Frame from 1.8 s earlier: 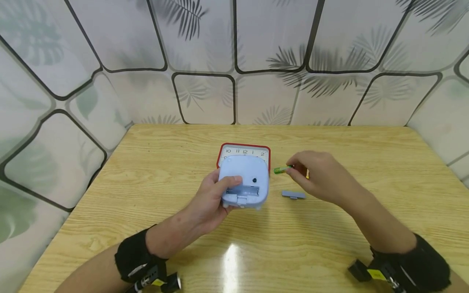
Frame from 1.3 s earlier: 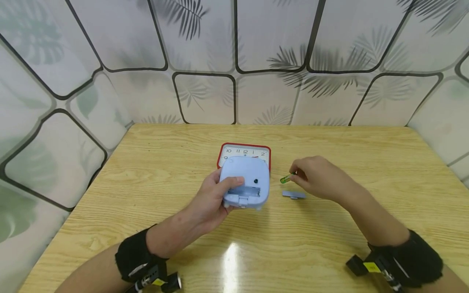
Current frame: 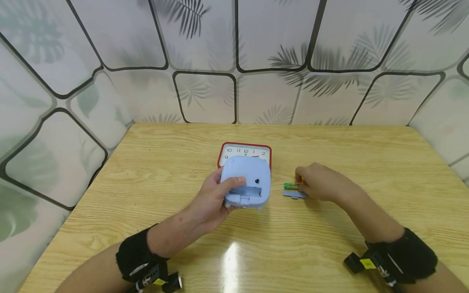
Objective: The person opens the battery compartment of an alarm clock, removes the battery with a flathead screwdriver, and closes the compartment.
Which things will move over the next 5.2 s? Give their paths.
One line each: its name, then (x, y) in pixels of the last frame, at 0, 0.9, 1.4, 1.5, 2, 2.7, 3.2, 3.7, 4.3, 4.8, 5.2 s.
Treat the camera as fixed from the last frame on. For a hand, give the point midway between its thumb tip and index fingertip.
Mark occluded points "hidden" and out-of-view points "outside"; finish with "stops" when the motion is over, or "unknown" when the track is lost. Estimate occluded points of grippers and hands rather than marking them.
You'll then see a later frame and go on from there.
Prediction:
light blue alarm clock: (245, 181) (244, 181) (245, 182) (246, 182) (246, 183) (249, 182) (252, 182) stops
light blue battery cover: (295, 195) (289, 193) (291, 194) (291, 195) (283, 190) (277, 189) (258, 195) stops
left hand: (245, 172) (243, 173) (244, 174) (244, 174) (245, 174) (242, 167) (244, 166) (246, 170) (247, 171) (250, 180) (250, 180)
right hand: (298, 186) (296, 201) (299, 200) (301, 200) (292, 195) (279, 193) (267, 201) (265, 202) stops

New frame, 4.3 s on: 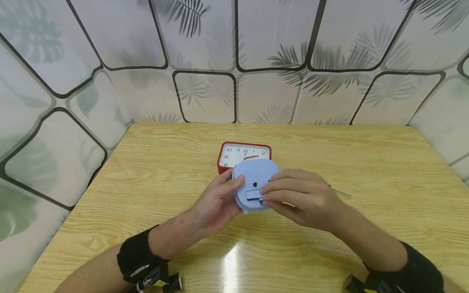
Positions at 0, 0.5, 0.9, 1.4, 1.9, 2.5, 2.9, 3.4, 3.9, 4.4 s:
light blue battery cover: (255, 195) (256, 195) (255, 195) (255, 194) (257, 194) (256, 199) (258, 205) (259, 204) (260, 202) (267, 206)
left hand: (247, 171) (250, 180) (250, 180) (252, 181) (254, 181) (250, 185) (250, 187) (249, 185) (250, 182) (255, 177)
right hand: (264, 201) (264, 202) (263, 202) (264, 200) (265, 201) (264, 206) (265, 204) (260, 188) (259, 185) (259, 192)

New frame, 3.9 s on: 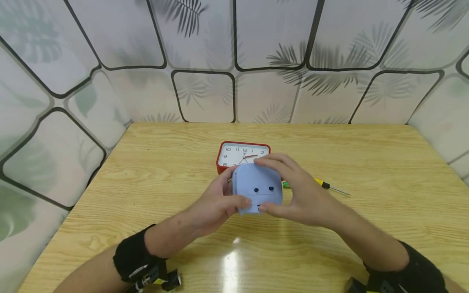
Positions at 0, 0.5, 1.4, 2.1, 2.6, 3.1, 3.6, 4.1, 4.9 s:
light blue alarm clock: (257, 188) (259, 190) (257, 188) (252, 185) (246, 176) (231, 160) (213, 147) (206, 146) (193, 147)
light blue battery cover: (259, 201) (266, 205) (270, 203) hidden hidden hidden hidden hidden hidden
left hand: (249, 181) (254, 177) (255, 185) (251, 178) (245, 169) (230, 157) (214, 144) (207, 142) (193, 144)

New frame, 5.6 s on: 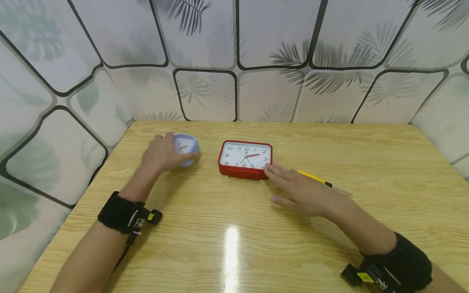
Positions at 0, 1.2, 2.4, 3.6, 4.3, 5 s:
red alarm clock: (245, 160) (248, 160) (237, 175) (236, 183) (241, 171) (250, 170)
left hand: (184, 145) (184, 145) (224, 168) (224, 178) (228, 173) (235, 172)
right hand: (268, 185) (273, 185) (269, 202) (263, 204) (268, 177) (271, 171)

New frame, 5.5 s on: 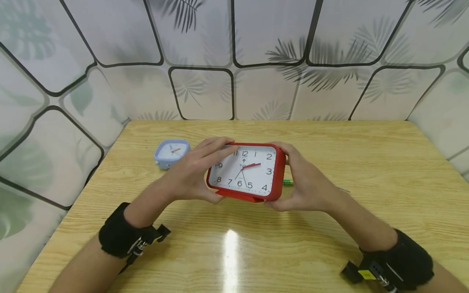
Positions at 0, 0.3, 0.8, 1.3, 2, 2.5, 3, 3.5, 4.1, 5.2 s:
red alarm clock: (245, 171) (248, 171) (252, 171) (254, 172) (256, 172) (256, 175) (251, 178) (245, 179) (244, 183) (254, 172)
left hand: (232, 172) (233, 171) (236, 170) (236, 170) (240, 173) (247, 181) (247, 180) (245, 182) (238, 181) (226, 159)
right hand: (267, 174) (267, 174) (269, 175) (270, 174) (269, 176) (267, 181) (260, 186) (260, 183) (266, 175) (271, 168)

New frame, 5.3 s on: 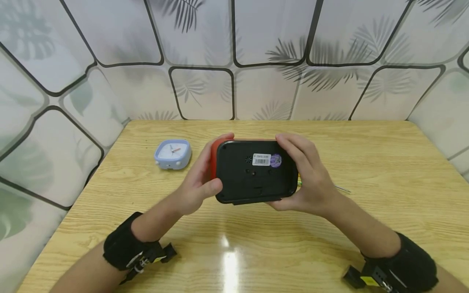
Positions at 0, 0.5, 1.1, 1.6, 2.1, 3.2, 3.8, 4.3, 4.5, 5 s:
red alarm clock: (254, 172) (253, 173) (251, 175) (251, 176) (254, 182) (253, 188) (255, 187) (255, 185) (254, 183) (253, 182)
left hand: (227, 155) (231, 150) (237, 163) (236, 166) (240, 171) (243, 176) (242, 176) (242, 175) (241, 173) (239, 170)
right hand: (271, 167) (267, 172) (264, 177) (261, 177) (256, 192) (254, 196) (253, 197) (254, 196) (254, 196) (257, 191)

